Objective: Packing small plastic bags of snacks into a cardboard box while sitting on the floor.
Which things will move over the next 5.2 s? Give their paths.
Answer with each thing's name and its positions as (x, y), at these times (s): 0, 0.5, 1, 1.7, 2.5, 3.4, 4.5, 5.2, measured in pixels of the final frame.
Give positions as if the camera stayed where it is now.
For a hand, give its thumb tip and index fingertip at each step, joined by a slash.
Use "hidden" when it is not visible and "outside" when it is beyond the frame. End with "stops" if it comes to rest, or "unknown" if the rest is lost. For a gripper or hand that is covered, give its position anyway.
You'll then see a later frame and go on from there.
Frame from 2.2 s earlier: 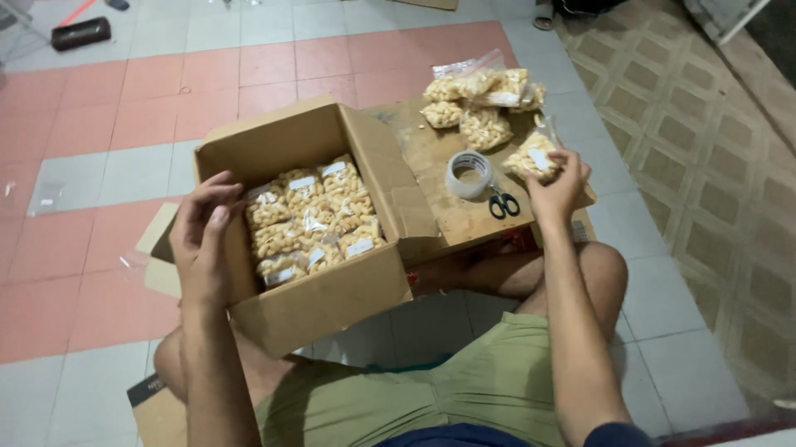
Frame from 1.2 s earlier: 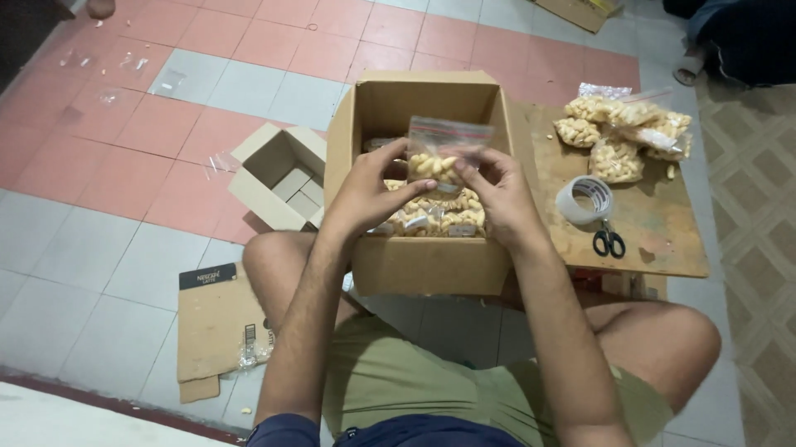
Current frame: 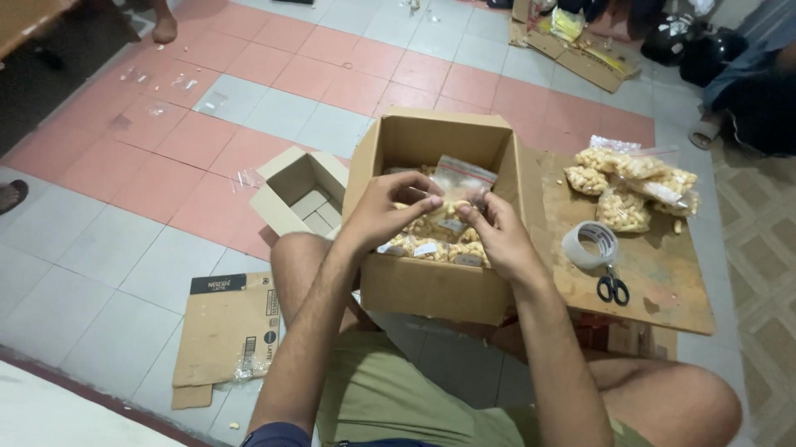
clear snack bag with red zip and white label: (455, 201) (454, 205) (452, 196) (452, 204) (455, 199) (449, 190) (472, 190) (479, 181)
left hand: (442, 203)/(442, 191) (439, 204)/(437, 194) (434, 188)/(433, 186) (438, 208)/(436, 193) (446, 222)/(446, 182) (440, 215)/(436, 173) (438, 197)/(430, 168) (433, 189)/(433, 173)
right hand: (457, 207)/(453, 202) (457, 207)/(459, 202) (445, 219)/(449, 177) (438, 232)/(453, 184) (444, 218)/(463, 181) (442, 224)/(466, 163) (478, 204)/(465, 169) (472, 220)/(464, 201)

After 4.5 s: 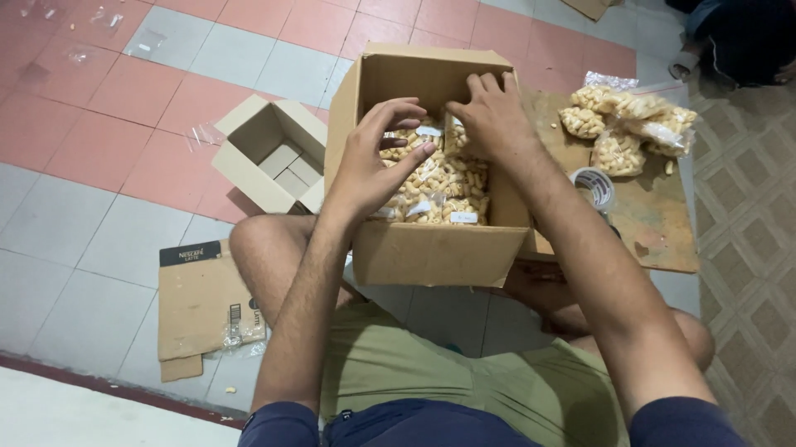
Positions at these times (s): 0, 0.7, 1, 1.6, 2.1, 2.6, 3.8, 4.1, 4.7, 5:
clear snack bag with red zip and white label: (463, 137) (473, 123) stops
clear snack bag with red zip and white label: (638, 106) (638, 106) (638, 106) (648, 103) (642, 108) (468, 148) (445, 143) (439, 148) (439, 154) (435, 162)
left hand: (436, 149)/(424, 115) (429, 140)/(428, 121) (430, 138)/(429, 122) (433, 138)/(430, 127) (433, 137)/(431, 126) (451, 188)/(444, 120) (433, 142)/(440, 135) (430, 147)/(434, 136) (422, 142)/(402, 100) (408, 135)/(406, 98)
right hand: (468, 152)/(454, 113) (471, 173)/(460, 151) (500, 202)/(495, 214) (637, 125)/(627, 114) (646, 117)/(649, 96) (488, 137)/(481, 138) (450, 160)/(464, 109) (423, 190)/(456, 110) (429, 186)/(456, 142) (426, 190)/(450, 151)

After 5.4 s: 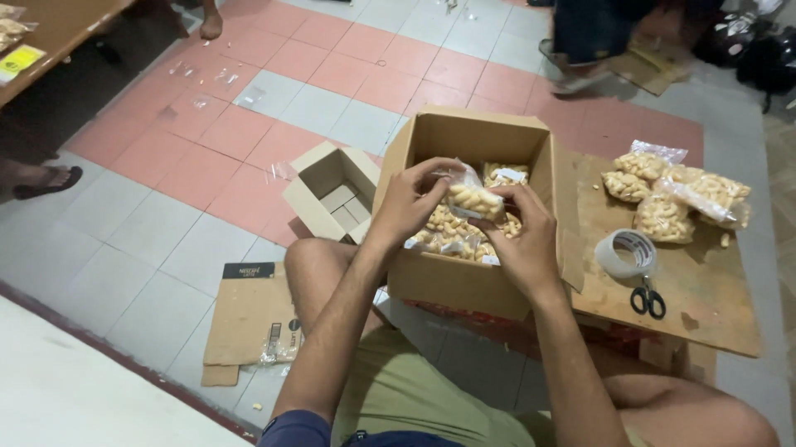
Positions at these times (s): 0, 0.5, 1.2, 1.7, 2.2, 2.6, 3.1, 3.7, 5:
left hand: (449, 181)/(468, 167) (464, 186)/(461, 191) (478, 230)/(474, 172) (479, 225)/(477, 167) (481, 227)/(476, 174) stops
right hand: (468, 221)/(489, 193) (473, 224)/(493, 187) (488, 213)/(503, 186) (480, 217)/(509, 178) (478, 219)/(510, 178) (475, 221)/(503, 178) stops

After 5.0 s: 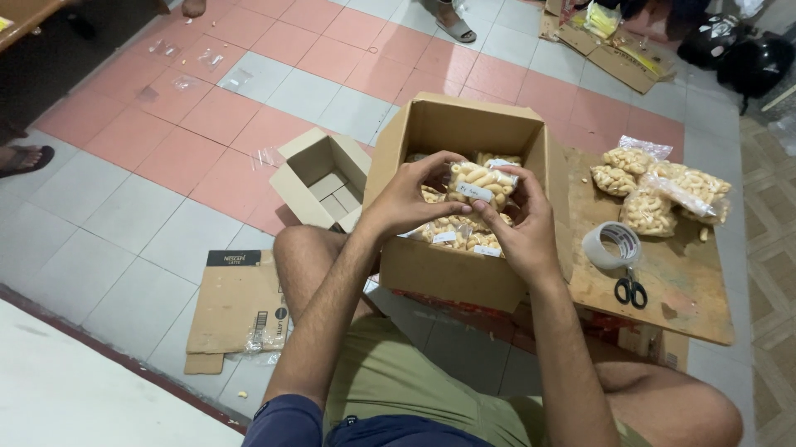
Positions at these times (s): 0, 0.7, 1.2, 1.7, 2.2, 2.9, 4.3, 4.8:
clear snack bag with red zip and white label: (481, 185) (481, 185) (481, 184) (480, 184) (480, 184) (480, 183) (473, 181) (476, 142)
left hand: (471, 213)/(471, 162) (467, 208)/(470, 159) (469, 206)/(469, 157) (469, 207)/(470, 158) (472, 207)/(471, 154) (465, 203)/(463, 162) (466, 195)/(459, 171) (447, 161)/(453, 154)
right hand: (473, 208)/(498, 169) (473, 207)/(498, 167) (471, 207)/(496, 169) (474, 206)/(498, 168) (472, 205)/(496, 167) (470, 204)/(496, 161) (469, 218)/(482, 153) (474, 172)/(484, 123)

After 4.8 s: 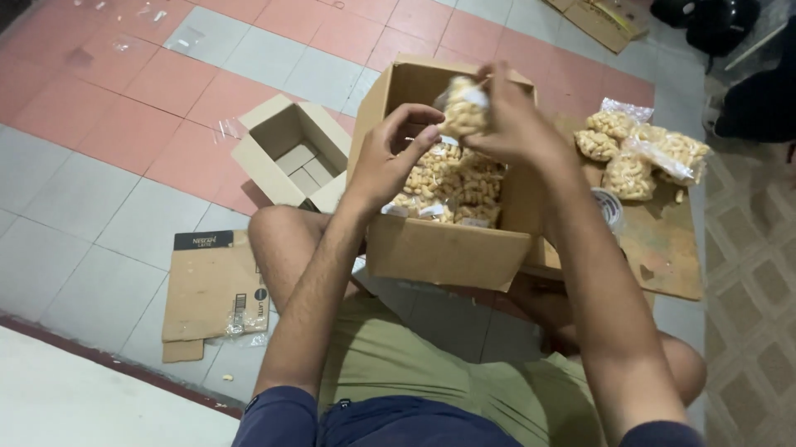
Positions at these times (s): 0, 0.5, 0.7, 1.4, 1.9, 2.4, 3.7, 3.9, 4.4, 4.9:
clear snack bag with red zip and white label: (464, 107) (446, 149) (443, 148) (445, 138) stops
clear snack bag with white zip strip: (669, 149) (669, 149) (669, 149) (669, 149) (669, 149) (674, 142) (445, 148) (440, 150) stops
left hand: (438, 130)/(443, 121) (436, 127)/(442, 119) (434, 124)/(440, 116) (433, 125)/(440, 121) (432, 118)/(441, 123) (434, 122)/(443, 127) (420, 118)/(430, 134) (409, 116)/(427, 124) (408, 111)/(420, 107) (449, 167)/(431, 95)
right hand: (463, 140)/(473, 84) (436, 163)/(438, 124) (429, 169)/(430, 143) (497, 243)/(501, 214) (667, 179)/(692, 157) (692, 145)/(705, 137) (453, 172)/(462, 123) (445, 180)/(465, 116) (445, 187)/(471, 111) (443, 184)/(451, 137)

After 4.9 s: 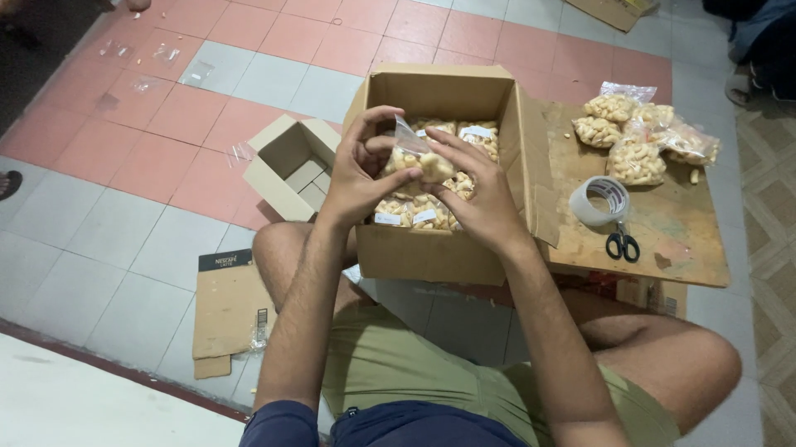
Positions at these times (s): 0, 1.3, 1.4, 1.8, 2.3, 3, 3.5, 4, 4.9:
clear snack bag with white zip strip: (418, 161) (430, 155) (429, 154) (429, 154) (431, 149) (402, 134) (394, 114) (395, 142) (399, 144)
left hand: (424, 173)/(399, 105) (432, 186)/(412, 131) (432, 186)/(410, 109) (430, 184)/(411, 100) (433, 181)/(418, 133) (402, 149)/(388, 108) (363, 127)/(344, 94) (377, 138)/(366, 101) (383, 136)/(386, 112)
right hand: (424, 190)/(425, 143) (424, 196)/(445, 139) (424, 202)/(443, 141) (425, 195)/(438, 150) (427, 186)/(453, 115) (420, 165)/(397, 101) (404, 145)/(391, 87) (395, 168)/(389, 105) (488, 165)/(484, 134)

